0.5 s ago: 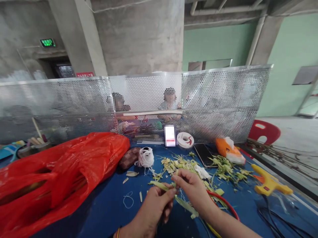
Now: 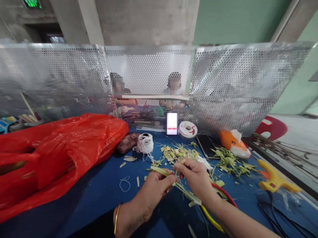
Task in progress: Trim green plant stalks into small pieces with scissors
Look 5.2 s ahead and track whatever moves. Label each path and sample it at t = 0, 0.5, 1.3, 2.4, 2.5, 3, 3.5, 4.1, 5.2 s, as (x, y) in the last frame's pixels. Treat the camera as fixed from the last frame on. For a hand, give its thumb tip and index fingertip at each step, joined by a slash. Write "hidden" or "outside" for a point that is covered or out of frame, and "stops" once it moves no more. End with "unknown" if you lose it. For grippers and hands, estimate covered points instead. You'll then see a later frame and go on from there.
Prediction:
woven green leaf strips: (175, 177) (178, 186) (167, 170) (163, 161) (164, 160) (168, 169) (166, 169) (171, 179) (177, 187)
left hand: (180, 175)/(177, 182) (182, 183)/(179, 197) (173, 166)/(175, 175) (167, 163)/(167, 158) (168, 164)/(168, 160) (170, 167)/(169, 163) (168, 166)/(168, 163) (176, 174)/(174, 175) (183, 192)/(178, 201)
right hand: (174, 164)/(175, 173) (172, 175)/(173, 184) (190, 157)/(186, 157) (172, 180)/(173, 189) (178, 172)/(178, 168) (172, 176)/(180, 190) (171, 181)/(178, 196) (174, 164)/(177, 174) (173, 170)/(181, 178)

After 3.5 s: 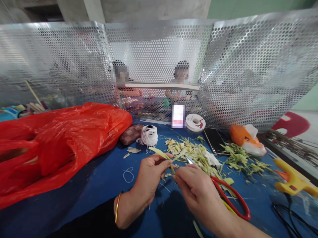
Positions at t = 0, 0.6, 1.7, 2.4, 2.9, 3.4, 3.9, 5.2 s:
woven green leaf strips: (171, 163) (177, 173) (183, 182) (171, 160) (173, 164) (170, 160) (172, 163) (170, 159)
left hand: (174, 160)/(173, 157) (182, 168)/(180, 169) (189, 188)/(183, 196) (170, 154)/(175, 160) (176, 163)/(176, 161) (174, 158)/(175, 162) (175, 160)/(175, 161) (175, 156)/(175, 158)
right hand: (177, 176)/(184, 192) (181, 158)/(183, 169) (179, 164)/(187, 173) (183, 158)/(187, 169) (176, 169)/(182, 182) (180, 179)/(179, 180) unknown

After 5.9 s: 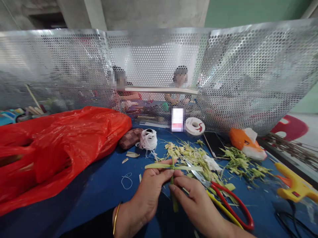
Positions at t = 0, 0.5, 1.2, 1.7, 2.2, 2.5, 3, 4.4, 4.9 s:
woven green leaf strips: (173, 167) (172, 165) (173, 170) (169, 167) (178, 181) (178, 183) (180, 190) (177, 180) (176, 175)
left hand: (177, 170)/(174, 161) (175, 167)/(173, 161) (176, 168)/(174, 167) (169, 158)/(173, 164) (182, 180)/(183, 180) (182, 186)/(182, 191) (182, 195)/(180, 206) (185, 182)/(184, 182) (178, 173)/(176, 171)
right hand: (172, 184)/(180, 199) (173, 185)/(179, 198) (181, 179)/(180, 194) (187, 161)/(184, 168) (182, 165)/(185, 176) (181, 170)/(177, 166) (184, 177)/(183, 186) (180, 166)/(180, 175) (186, 168)/(184, 170)

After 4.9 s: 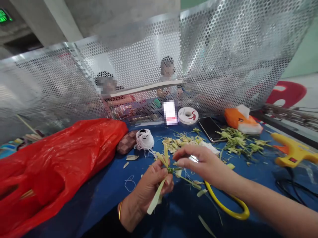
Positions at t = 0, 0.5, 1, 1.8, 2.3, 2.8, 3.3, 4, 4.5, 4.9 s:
woven green leaf strips: (168, 171) (168, 170) (168, 168) (167, 164) (168, 162) (170, 165) (167, 161) (170, 158) (171, 167) (171, 169)
left hand: (168, 168)/(169, 166) (171, 168)/(168, 170) (171, 167)/(166, 166) (168, 159)/(171, 161) (169, 163)/(171, 158) (169, 161)/(174, 162) (168, 162)/(170, 159) (165, 162)/(169, 154) (170, 161)/(172, 159) (173, 166)/(175, 164)
right hand: (177, 162)/(175, 163) (174, 169)/(179, 180) (174, 170)/(180, 182) (176, 161)/(173, 164) (171, 173)/(181, 184) (174, 155)/(181, 170) (181, 148)/(179, 148) (181, 154)/(179, 159) (183, 156)/(177, 161) (184, 149)/(182, 151)

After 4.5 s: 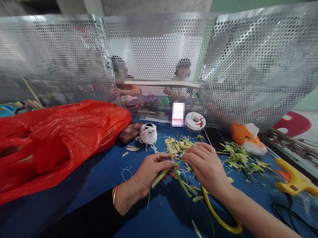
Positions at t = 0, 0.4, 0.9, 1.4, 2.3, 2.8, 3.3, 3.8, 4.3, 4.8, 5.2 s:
woven green leaf strips: (175, 165) (174, 167) (174, 164) (179, 168) (179, 177) (175, 174) (174, 174) (174, 172) (168, 165) (165, 162) (170, 168)
left hand: (176, 160)/(176, 158) (177, 165)/(178, 163) (176, 160)/(175, 161) (175, 162)/(182, 168) (188, 179)/(186, 185) (179, 175)/(180, 176) (178, 175)/(178, 177) (179, 174)/(178, 176) (171, 162)/(170, 159) (168, 161)/(167, 156) (173, 167)/(172, 161)
right hand: (189, 157)/(182, 161) (192, 151)/(188, 152) (183, 162)/(182, 169) (190, 162)/(185, 171) (184, 166)/(180, 175) (178, 169)/(178, 173) (180, 168)/(180, 172) (172, 186)/(171, 191) (172, 186)/(166, 182) (172, 187)/(163, 178) (171, 197)/(165, 194)

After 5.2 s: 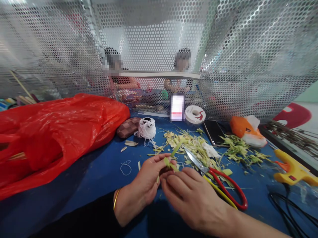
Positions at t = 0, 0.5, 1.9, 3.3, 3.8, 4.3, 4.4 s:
woven green leaf strips: (169, 162) (172, 167) (170, 163) (171, 162) (172, 162) (175, 158) (175, 158)
left hand: (172, 161)/(170, 155) (176, 167)/(176, 162) (175, 160)/(172, 159) (178, 162)/(174, 163) (177, 162)/(173, 163) (179, 161)/(179, 159) (178, 162)/(179, 158)
right hand: (170, 191)/(163, 187) (166, 192)/(162, 189) (176, 169)/(169, 167) (174, 164)/(177, 168) (173, 162)/(174, 165) (174, 161)/(175, 166) (175, 160)/(175, 166)

